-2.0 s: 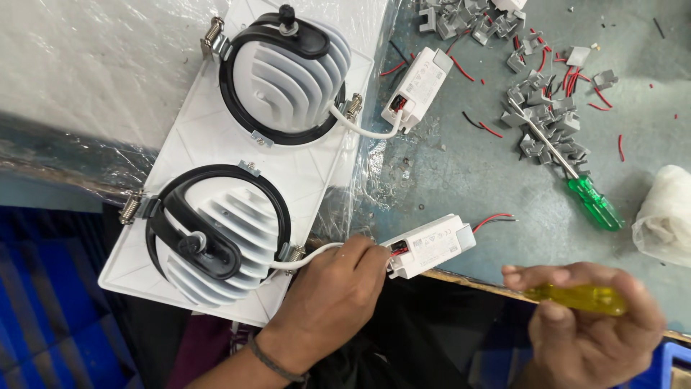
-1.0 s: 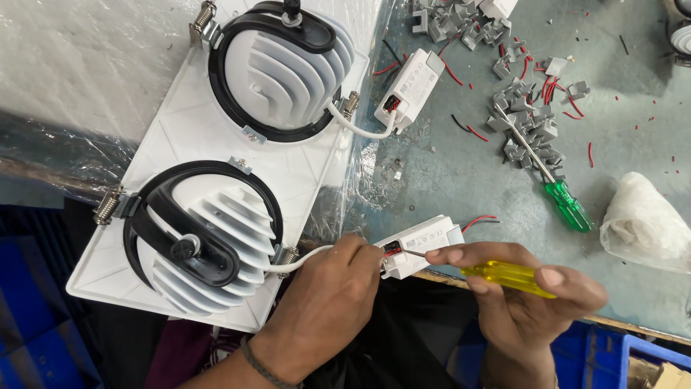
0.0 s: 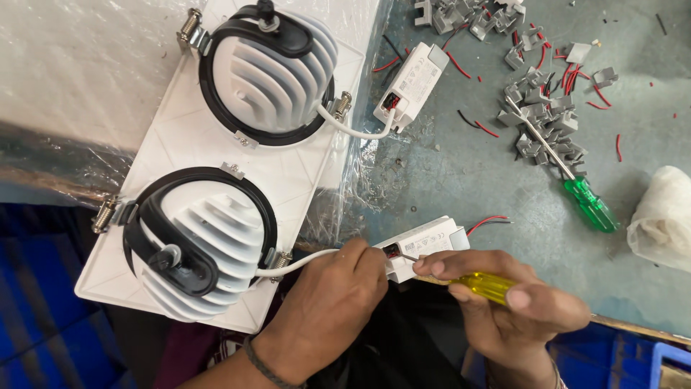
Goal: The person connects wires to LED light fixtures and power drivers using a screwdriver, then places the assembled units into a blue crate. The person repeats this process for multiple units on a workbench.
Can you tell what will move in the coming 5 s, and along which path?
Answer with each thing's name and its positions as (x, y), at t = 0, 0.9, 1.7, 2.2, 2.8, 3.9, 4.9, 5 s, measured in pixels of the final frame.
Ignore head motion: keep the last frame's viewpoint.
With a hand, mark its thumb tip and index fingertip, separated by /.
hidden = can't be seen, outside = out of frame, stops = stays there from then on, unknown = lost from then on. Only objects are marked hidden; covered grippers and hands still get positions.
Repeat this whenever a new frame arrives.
white LED driver box: (421, 246) (426, 251) (426, 246) (438, 233) (448, 227) (437, 234) (431, 208) (434, 215)
yellow-handled screwdriver: (475, 283) (497, 273) (553, 222) (563, 229) stops
gray plastic terminal cap: hidden hidden hidden hidden (473, 169) (409, 229) (393, 194) (401, 200)
gray plastic terminal cap: hidden hidden hidden hidden (457, 178) (443, 181) stops
left hand: (377, 277)/(372, 276) (386, 271)/(383, 266) (405, 291)/(387, 242) (409, 258)/(403, 211) (393, 258)/(398, 215) (375, 260)/(393, 220) (395, 267)/(408, 232) (393, 267)/(409, 232)
right hand: (460, 279)/(520, 289) (475, 270)/(532, 266) (546, 230)/(550, 207) (547, 135)/(553, 116) (471, 167)/(458, 154) (426, 248)/(425, 214) (424, 257)/(410, 225) (427, 255)/(417, 221)

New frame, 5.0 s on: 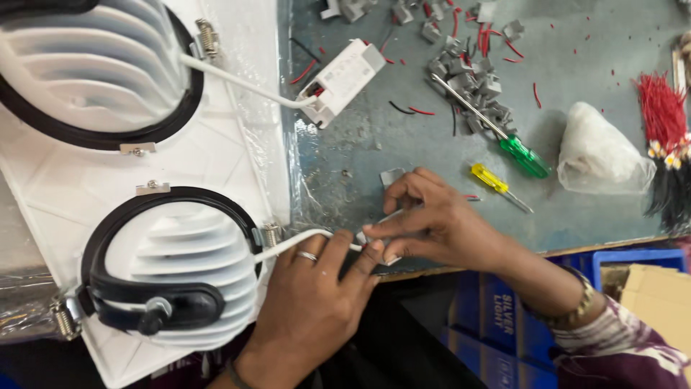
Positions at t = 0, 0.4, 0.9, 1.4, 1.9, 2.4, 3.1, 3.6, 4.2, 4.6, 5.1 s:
white twin LED light fixture: (135, 173) (135, 173) (135, 173) (135, 173) (135, 173) (162, 185) (154, 232) stops
white LED driver box: (397, 231) (415, 239) (397, 258) stops
white LED driver box: (342, 82) (342, 82) (342, 82) (342, 82) (342, 82) (342, 82) (348, 168) (342, 164) (376, 200) stops
green-handled screwdriver: (503, 137) (502, 140) (577, 219) (506, 299) (458, 137) (422, 155) stops
gray plastic terminal cap: (365, 236) (379, 278) stops
gray plastic terminal cap: (392, 177) (392, 177) (392, 177) (392, 177) (392, 177) hidden hidden (356, 141) (393, 145) (385, 178) (366, 190)
left hand: (370, 282)/(376, 244) (368, 274)/(374, 238) (369, 274)/(348, 217) (367, 276)/(349, 218) (365, 271)/(350, 221) (286, 285)/(257, 268) (331, 266)/(341, 236) (285, 149)/(287, 143) (316, 215)/(317, 215) (320, 219)/(317, 213) (325, 220)/(322, 216)
right hand: (397, 257)/(379, 228) (507, 156)/(516, 137) outside/(643, 226) (489, 236)/(482, 251) (431, 131)/(444, 112) (381, 149)/(363, 134) (366, 142)/(352, 127) (347, 160)/(355, 122) (384, 162)/(383, 123) (397, 181)/(381, 163) (372, 206)/(358, 170)

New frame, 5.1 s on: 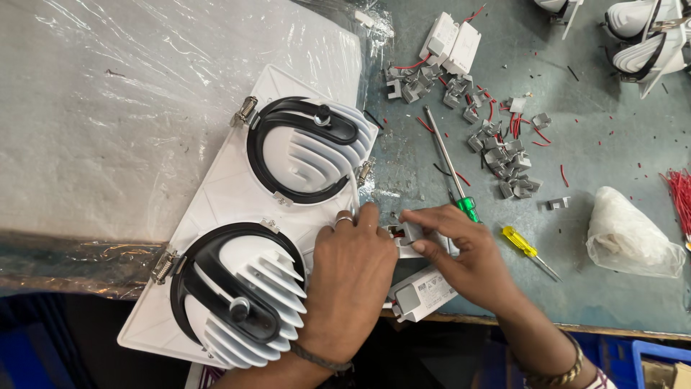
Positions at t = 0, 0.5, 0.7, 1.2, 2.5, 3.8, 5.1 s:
white twin LED light fixture: (262, 216) (262, 216) (262, 216) (262, 216) (262, 216) (262, 216) (236, 191)
green-handled screwdriver: (463, 199) (463, 199) (463, 199) (463, 199) (571, 194) (455, 176) (452, 187)
gray plastic terminal cap: (407, 298) (407, 298) (407, 298) (407, 298) (407, 298) (407, 298) (410, 284)
gray plastic terminal cap: (411, 230) (406, 238) (400, 237) (397, 232) (387, 233) stops
left hand: (372, 251)/(369, 248) (367, 248)/(365, 254) (370, 246)/(367, 249) (369, 250)/(368, 255) (355, 236)/(356, 238) (347, 239)/(348, 239) (202, 196)/(146, 191)
right hand: (414, 247)/(406, 212) (410, 250)/(397, 221) (402, 249)/(391, 220) (402, 245)/(398, 229) (592, 169)/(568, 192) (447, 176)/(455, 172) (400, 291)/(422, 232)

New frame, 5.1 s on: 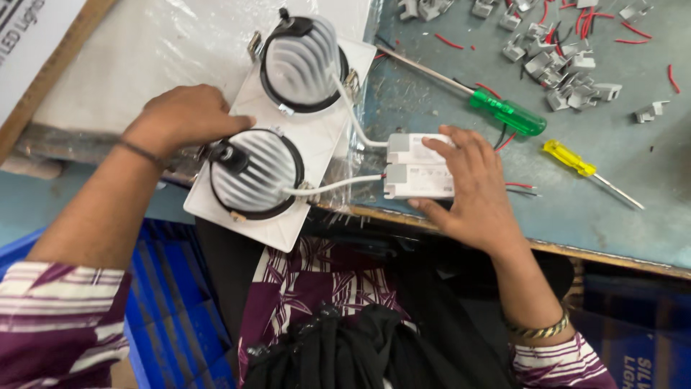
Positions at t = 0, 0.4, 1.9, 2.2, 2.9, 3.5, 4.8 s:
white twin LED light fixture: (283, 128) (300, 136) (98, 382) (121, 371) (155, 355) (148, 374) hidden
white LED driver box: (421, 182) (424, 176) (122, 339) (128, 359) hidden hidden hidden
white LED driver box: (421, 149) (430, 148) (129, 325) hidden hidden hidden hidden
gray plastic terminal cap: (398, 143) (415, 136) hidden hidden hidden hidden hidden
left hand: (250, 124)/(218, 127) (290, 97)/(282, 111) (69, 388)/outside unknown
right hand: (413, 202)/(429, 140) (417, 194)/(436, 139) (137, 340)/(118, 326) (147, 361)/(138, 353) (199, 342)/(161, 354) (215, 326)/(192, 329) (435, 179)/(424, 163)

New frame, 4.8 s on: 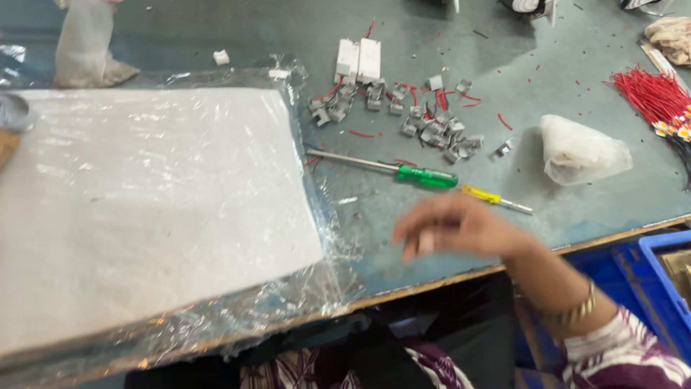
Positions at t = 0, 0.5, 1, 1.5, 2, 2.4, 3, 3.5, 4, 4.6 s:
white twin LED light fixture: hidden outside outside (475, 11) (266, 217) (190, 255) (185, 255) (211, 266) (210, 273) (210, 273)
right hand: (420, 237)/(400, 226) outside outside outside (370, 254)/(348, 236) (359, 370)/(334, 363) (395, 315)/(373, 308) (374, 314)/(361, 268) (374, 281)/(375, 271) (384, 270)/(379, 269)

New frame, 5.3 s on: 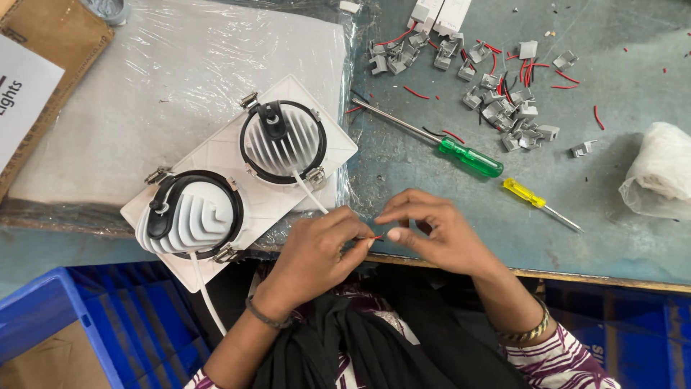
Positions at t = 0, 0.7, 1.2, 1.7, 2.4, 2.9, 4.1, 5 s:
white LED driver box: (426, 12) (426, 12) (426, 12) (426, 12) (415, 115) (415, 189) (437, 174) (391, 217)
white LED driver box: (452, 15) (452, 15) hidden hidden (430, 130) (430, 220) (476, 214) (511, 210)
left hand: (370, 244)/(365, 238) (370, 233)/(363, 234) (358, 234)/(356, 231) (360, 250)/(357, 243) (359, 246)/(359, 241) (353, 246)/(352, 243) (351, 244)/(352, 239) (360, 237)/(354, 233)
right hand: (389, 235)/(381, 222) (400, 214)/(404, 209) (476, 99)/(482, 95) unknown

